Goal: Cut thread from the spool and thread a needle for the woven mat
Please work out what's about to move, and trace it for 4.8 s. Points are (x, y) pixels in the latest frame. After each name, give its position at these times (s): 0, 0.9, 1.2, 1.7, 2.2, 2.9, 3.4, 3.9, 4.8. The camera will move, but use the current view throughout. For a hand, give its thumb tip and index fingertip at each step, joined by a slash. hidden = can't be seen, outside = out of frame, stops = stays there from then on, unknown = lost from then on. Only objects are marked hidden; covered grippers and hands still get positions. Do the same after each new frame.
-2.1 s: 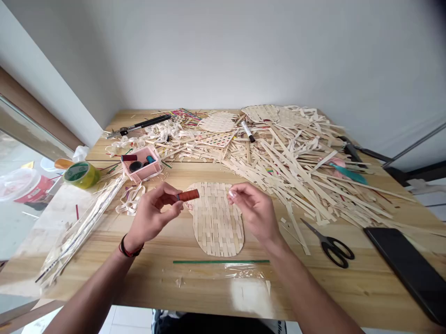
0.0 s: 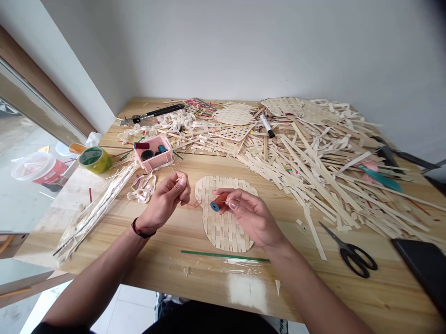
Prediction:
orange thread spool: (219, 202) (241, 190) (222, 195) (206, 169) stops
black-handled scissors: (349, 251) (349, 251) (349, 251) hidden hidden (348, 251) (351, 253) (356, 254) (204, 187)
left hand: (189, 179)/(183, 189) (199, 193)/(195, 204) (186, 179)/(188, 191) (182, 175)/(176, 182) (181, 175)/(178, 181) (192, 182)/(188, 187) stops
right hand: (229, 201)/(228, 207) (254, 189)/(253, 193) (229, 193)/(229, 199) (213, 166)/(214, 172) (245, 164)/(242, 168) (340, 241)/(338, 241) (350, 252)/(343, 242) (352, 254)/(352, 242) (199, 181)/(200, 183)

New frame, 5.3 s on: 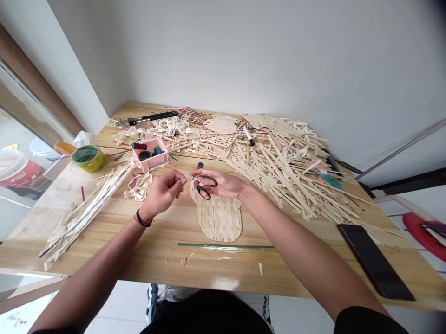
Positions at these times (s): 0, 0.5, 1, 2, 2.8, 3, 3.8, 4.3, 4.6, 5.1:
orange thread spool: (200, 168) (200, 168) (200, 168) (200, 168) (200, 168) (200, 168) (200, 168) (200, 169) (214, 164) (235, 188)
black-handled scissors: (201, 183) (199, 180) (198, 181) (200, 184) (208, 182) (226, 190) (255, 195) (256, 197) (260, 191) (256, 186)
left hand: (190, 180)/(184, 186) (189, 180)/(185, 187) (188, 180)/(184, 187) (188, 176)/(180, 183) (184, 172)/(179, 179) (174, 166)/(171, 168) unknown
right hand: (196, 179)/(192, 178) (197, 174)/(194, 179) (197, 175)/(193, 176) (203, 174)/(192, 177) (207, 175)/(197, 174) (225, 184)/(214, 180) (252, 193)/(243, 184) (242, 199)/(240, 190) (243, 196)/(240, 185) (242, 199)/(244, 186)

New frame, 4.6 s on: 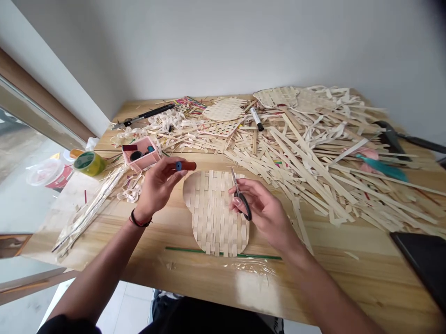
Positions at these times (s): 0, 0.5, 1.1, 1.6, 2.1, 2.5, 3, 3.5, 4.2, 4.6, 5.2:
orange thread spool: (185, 166) (213, 194) (218, 200) (218, 198) (217, 200) (216, 199) (218, 198) (212, 190) (221, 202) (221, 203) (217, 215)
black-handled scissors: (240, 197) (239, 198) (243, 199) (266, 191) (270, 189) (264, 184) stops
left hand: (188, 171)/(186, 164) (212, 200)/(208, 192) (221, 213)/(216, 199) (218, 204)/(216, 196) (216, 207)/(221, 200) (218, 205)/(219, 200) (220, 205)/(211, 205) (211, 194)/(205, 193) (222, 212)/(212, 207) (222, 212)/(212, 207) (213, 205)/(214, 209)
right hand: (232, 199)/(233, 185) (229, 202)/(236, 186) (228, 206)/(241, 189) (249, 191)/(269, 190) (261, 191)/(268, 196) (260, 187)/(254, 188) (229, 209)/(232, 214) (239, 206)/(242, 211) (235, 203)/(236, 203) (232, 204)/(234, 200) (256, 193)/(263, 205)

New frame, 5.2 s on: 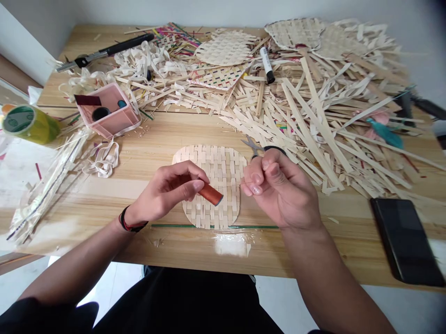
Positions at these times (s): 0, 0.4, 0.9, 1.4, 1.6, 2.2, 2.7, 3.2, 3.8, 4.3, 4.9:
orange thread spool: (210, 194) (192, 167) (178, 151) (148, 138) (138, 132) (145, 135) (152, 137) stops
left hand: (205, 181)/(206, 185) (187, 155)/(188, 164) (170, 142)/(171, 154) (146, 130)/(147, 137) (149, 132)/(147, 136) (184, 112)/(183, 118) (227, 129)/(225, 117) (227, 131)/(224, 120) (227, 160)/(211, 162) (205, 215)/(193, 200) (218, 170)/(207, 170)
right hand: (267, 164)/(269, 178) (279, 155)/(279, 167) (335, 132)/(326, 148) (382, 119)/(356, 139) (390, 115)/(356, 134) (314, 141)/(293, 145) (246, 162)/(248, 168) (252, 153)/(251, 158) (234, 168)/(237, 167) (228, 230)/(225, 204) (254, 185)/(244, 173)

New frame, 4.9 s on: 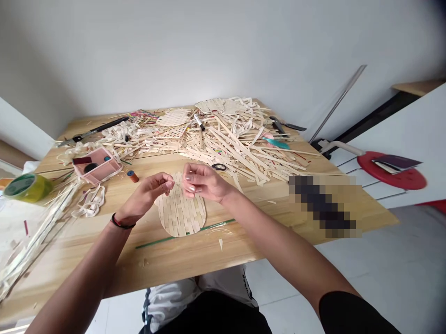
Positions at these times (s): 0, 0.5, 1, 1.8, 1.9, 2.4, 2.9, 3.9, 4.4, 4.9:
left hand: (176, 183)/(174, 187) (176, 186)/(174, 193) (178, 191)/(176, 198) (180, 195)/(181, 200) (181, 196)/(181, 200) (180, 197)/(182, 199) (180, 197)/(182, 199) (181, 197)/(182, 200) (179, 197)/(181, 201) (178, 194)/(178, 198)
right hand: (185, 179)/(190, 180) (173, 195)/(181, 197) (172, 201)/(186, 206) (174, 204)/(191, 207) (174, 205)/(191, 206) (172, 202)/(190, 207) (173, 202)/(191, 206) (171, 213)/(185, 213) (171, 206)/(182, 211) (170, 207)/(177, 208)

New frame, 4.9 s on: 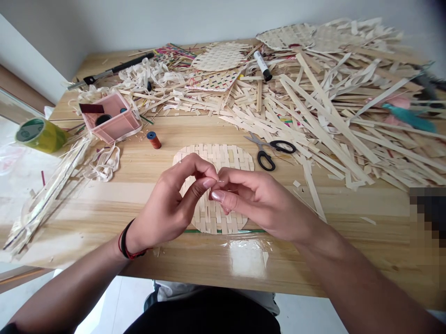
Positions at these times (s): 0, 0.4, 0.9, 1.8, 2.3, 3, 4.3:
right hand: (203, 201)/(212, 200) (202, 199)/(205, 198) (198, 201)/(200, 192) (200, 195)/(202, 198) (212, 189)/(221, 199) stops

